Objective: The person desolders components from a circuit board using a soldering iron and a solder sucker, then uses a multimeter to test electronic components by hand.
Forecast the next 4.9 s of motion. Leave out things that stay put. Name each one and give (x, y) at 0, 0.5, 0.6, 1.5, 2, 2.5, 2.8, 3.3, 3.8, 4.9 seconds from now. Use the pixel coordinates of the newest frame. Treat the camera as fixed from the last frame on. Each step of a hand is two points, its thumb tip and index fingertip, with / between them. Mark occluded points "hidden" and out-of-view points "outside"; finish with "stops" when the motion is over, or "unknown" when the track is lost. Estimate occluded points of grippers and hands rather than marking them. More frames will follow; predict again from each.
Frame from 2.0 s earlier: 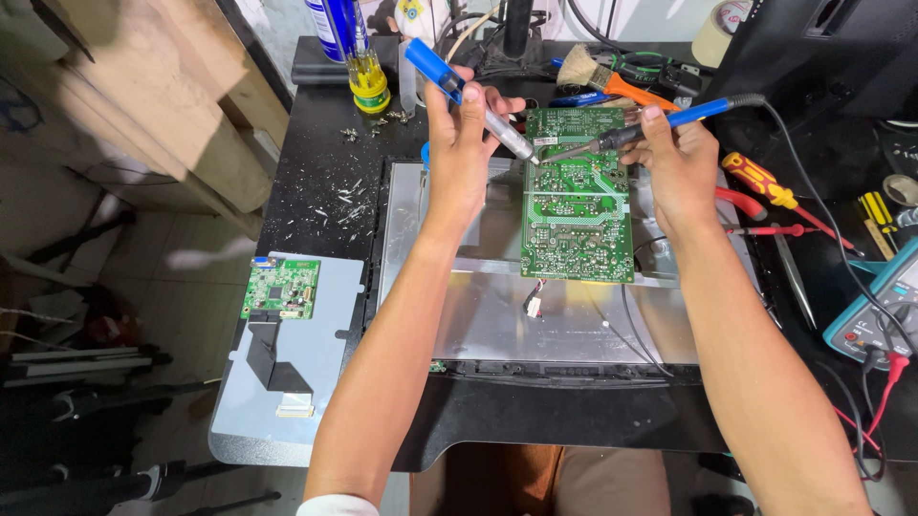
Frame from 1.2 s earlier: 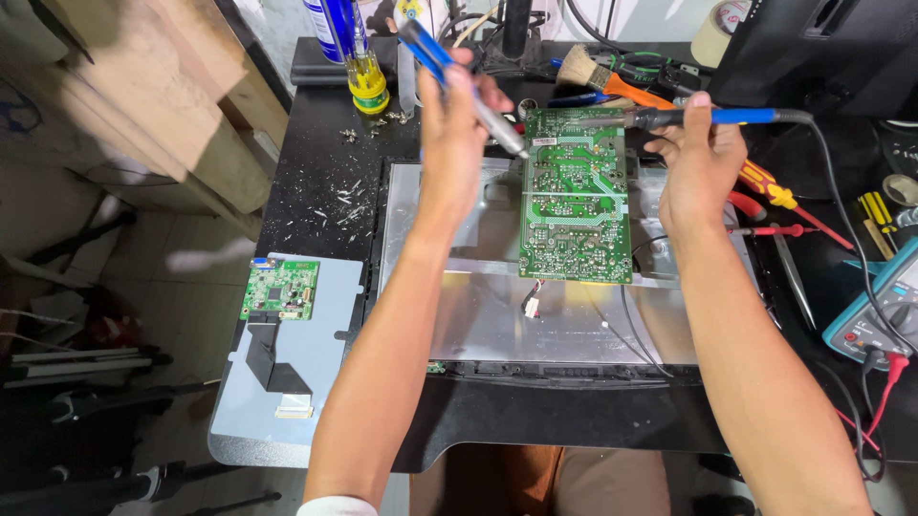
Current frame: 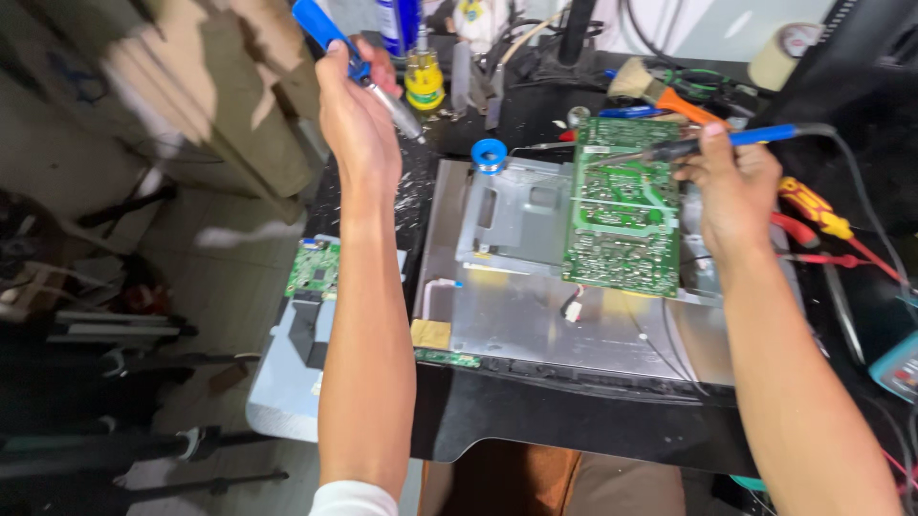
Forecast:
blue and silver solder sucker: (359, 72) (528, 94) (528, 97) (518, 100) (514, 103) (511, 103) (512, 102) (524, 107) (533, 107) (466, 87)
blue-handled soldering iron: (703, 145) (703, 150) (701, 151) (704, 151) (705, 149) (705, 149) (704, 149) (704, 149) (705, 150) (757, 137)
left hand: (336, 49)/(366, 57) (528, 83)/(534, 72) (528, 83)/(532, 70) (510, 83)/(523, 77) (503, 82)/(515, 76) (499, 82)/(513, 77) (501, 83)/(514, 77) (518, 89)/(528, 85) (534, 96)/(539, 90) (450, 56)/(482, 55)
right hand: (713, 126)/(694, 133) (712, 131)/(692, 140) (712, 132)/(692, 140) (714, 131)/(695, 136) (715, 128)/(694, 137) (716, 130)/(696, 137) (715, 130)/(695, 138) (715, 131)/(695, 138) (715, 130)/(695, 136) (783, 118)/(763, 126)

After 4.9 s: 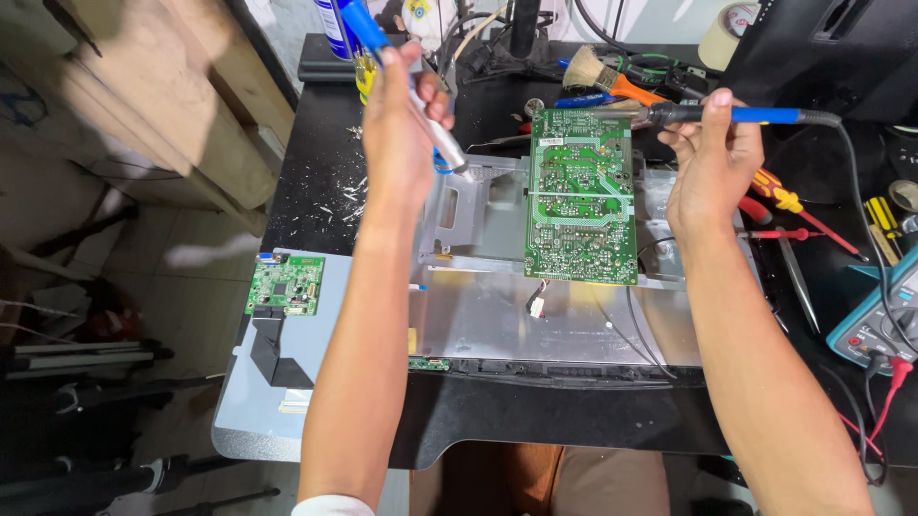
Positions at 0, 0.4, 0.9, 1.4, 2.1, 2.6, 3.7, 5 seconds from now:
blue and silver solder sucker: (404, 86) (363, 98) (389, 143) (407, 197) (410, 217) stops
blue-handled soldering iron: (703, 115) (693, 113) (685, 97) (682, 104) (671, 125) (712, 113) (685, 119) (710, 114)
large green circuit board: (581, 198) (581, 198) (581, 198) (581, 198) (581, 198) (581, 198) (592, 195) (653, 209)
left hand: (385, 54)/(420, 51) (344, 55)/(367, 47) (411, 146)/(389, 142) (424, 186)/(400, 182) (501, 185)/(499, 179) (524, 205)/(519, 199) (538, 210)/(534, 197) (503, 200)/(511, 181)
right hand: (725, 94)/(708, 103) (717, 93)/(698, 108) (704, 97)/(702, 82) (677, 119)/(689, 92) (665, 129)/(669, 103) (742, 111)/(705, 105) (650, 139)/(674, 110) (682, 135)/(696, 112)

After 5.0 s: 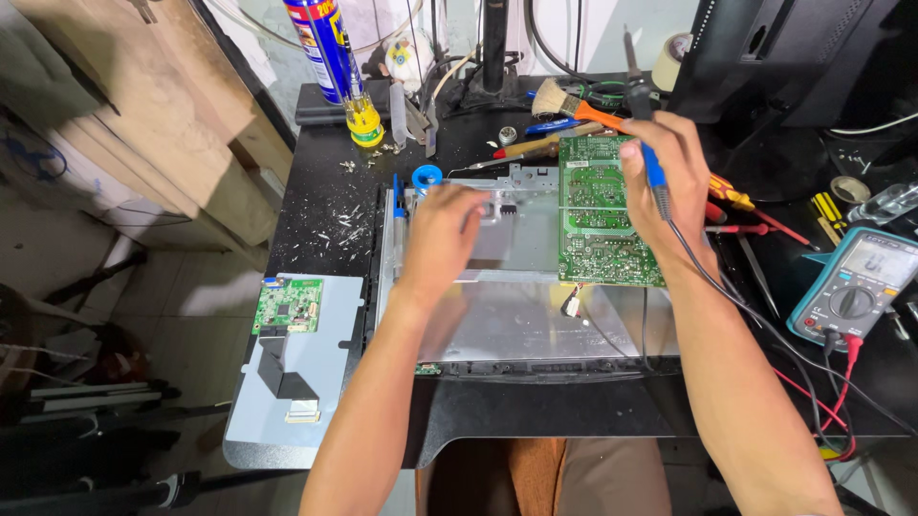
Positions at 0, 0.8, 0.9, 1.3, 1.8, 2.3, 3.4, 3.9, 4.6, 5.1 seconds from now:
blue-handled soldering iron: (644, 126) (647, 125) (648, 126) (650, 121) (665, 118) (676, 117) outside outside outside hidden
large green circuit board: (611, 211) (615, 209) (615, 210) (616, 209) (618, 210) (619, 209) (766, 198) stops
small clear bottle: (885, 204) (885, 204) (885, 204) (885, 204) (885, 204) (885, 204) hidden (893, 213) outside outside
left hand: (481, 214)/(487, 196) (527, 232)/(521, 205) (526, 230)/(520, 202) (512, 232)/(520, 199) (520, 223)/(520, 203) (508, 208)/(501, 196) (761, 174)/(752, 166) (884, 217)/(886, 176) (913, 201)/(897, 179) outside
right hand: (624, 145)/(632, 125) (623, 146)/(634, 128) (625, 145)/(635, 126) (628, 143)/(639, 124) (647, 135)/(656, 120) (661, 132)/(664, 119) outside outside outside outside

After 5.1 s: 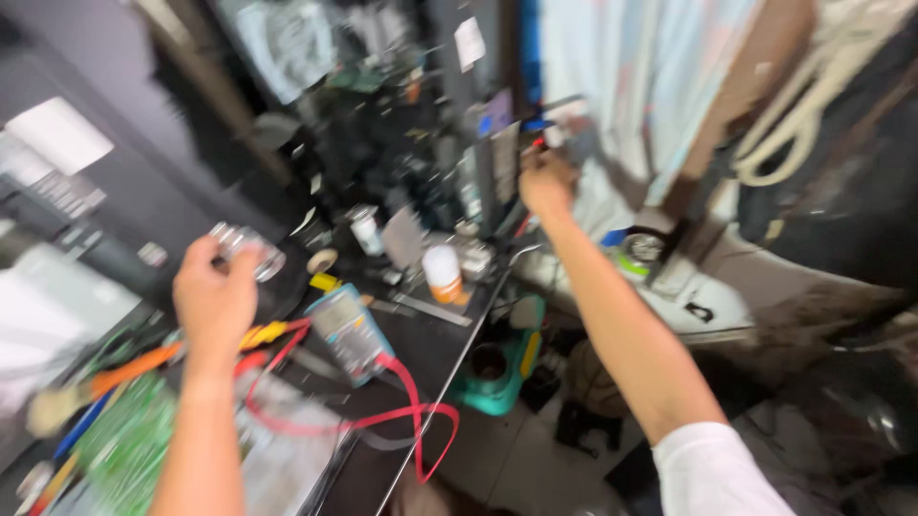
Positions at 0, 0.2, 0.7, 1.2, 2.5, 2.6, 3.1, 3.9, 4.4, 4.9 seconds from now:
small clear bottle: (248, 254) (197, 291) outside outside outside outside outside outside outside outside
left hand: (251, 247)/(236, 243) (216, 270)/(197, 250) (103, 418)/(85, 409) outside outside outside outside outside outside outside
right hand: (530, 149)/(535, 159) (512, 136)/(510, 155) (119, 435)/(89, 381) (70, 480)/(62, 433) outside outside outside outside outside outside

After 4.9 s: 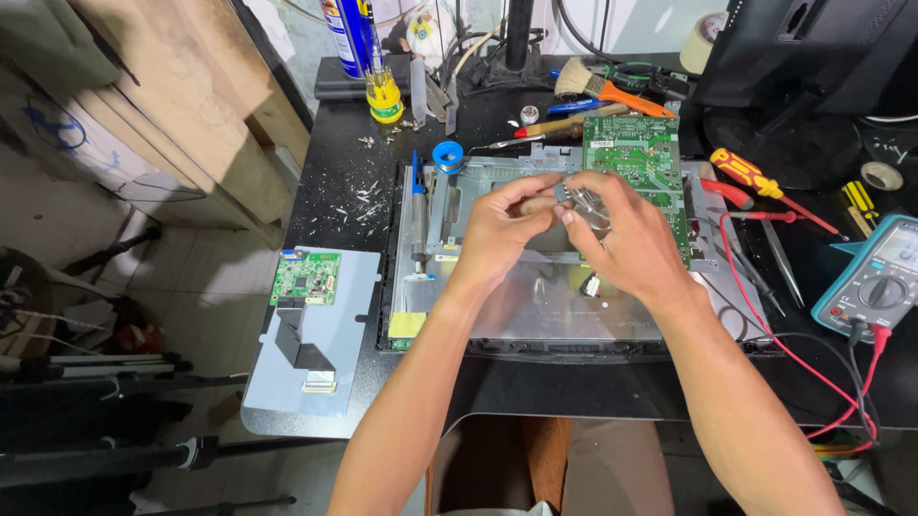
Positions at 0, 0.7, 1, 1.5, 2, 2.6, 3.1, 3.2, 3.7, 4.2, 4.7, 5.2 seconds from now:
small black chip: (561, 192) (545, 191) (547, 188) (547, 186) (543, 189) (542, 187) (532, 184) (540, 188) (529, 180) (528, 186) (531, 194) (542, 193)
small clear bottle: (588, 209) (605, 200) (604, 201) (599, 201) (600, 200) (600, 198) (598, 200) (596, 201) (598, 199) (596, 198) (602, 195) (705, 120)
left hand: (555, 214)/(558, 177) (548, 201)/(550, 183) (543, 196)/(548, 184) (542, 194)/(543, 181) (536, 199)/(539, 180) (539, 201)/(540, 178) (529, 190)/(532, 181) (532, 193)/(534, 180) (527, 185)/(530, 179) (531, 198)/(529, 176) (536, 203)/(532, 183) (537, 197)/(540, 187)
right hand: (565, 218)/(578, 182) (581, 209)/(598, 171) (579, 211)/(593, 173) (572, 210)/(584, 170) (575, 209)/(587, 168) (575, 209)/(587, 169) (572, 210)/(584, 170) (570, 211)/(582, 171) (572, 210)/(585, 171) (571, 209)/(584, 170) (572, 207)/(594, 161) (684, 118)/(707, 95)

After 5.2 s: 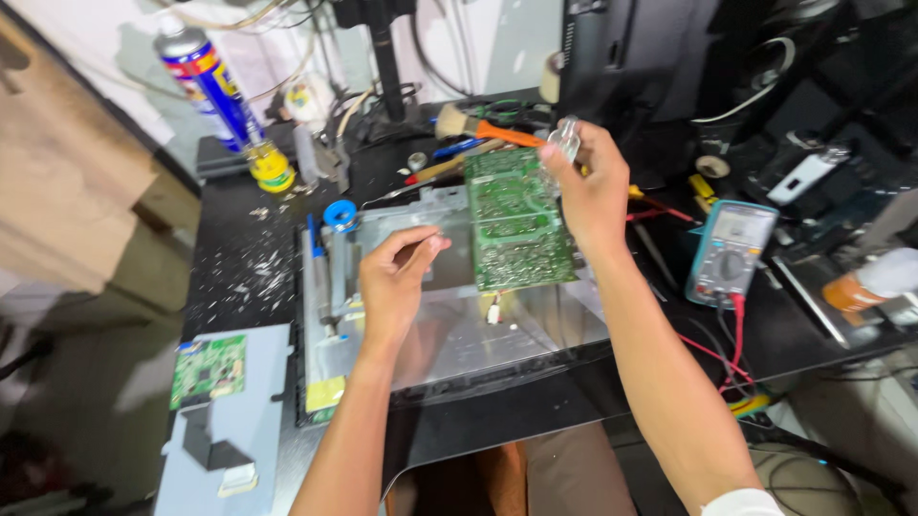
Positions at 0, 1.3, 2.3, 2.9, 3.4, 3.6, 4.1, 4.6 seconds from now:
small black chip: (440, 236) (424, 233) (436, 231) (453, 222) (468, 209) (475, 215) (481, 199) (499, 188)
left hand: (436, 241)/(437, 231) (430, 242)/(421, 230) (430, 239)/(429, 225) (405, 227)/(424, 240) (350, 230)/(396, 264) (326, 240)/(389, 270) (371, 228)/(397, 253) (458, 233)/(453, 232)
right hand: (545, 151)/(560, 129) (545, 130)/(566, 100) (449, 246)/(439, 221) (456, 233)/(453, 222) (470, 211)/(462, 200) (478, 202)/(468, 207) (476, 207)/(470, 188) (507, 176)/(490, 170)

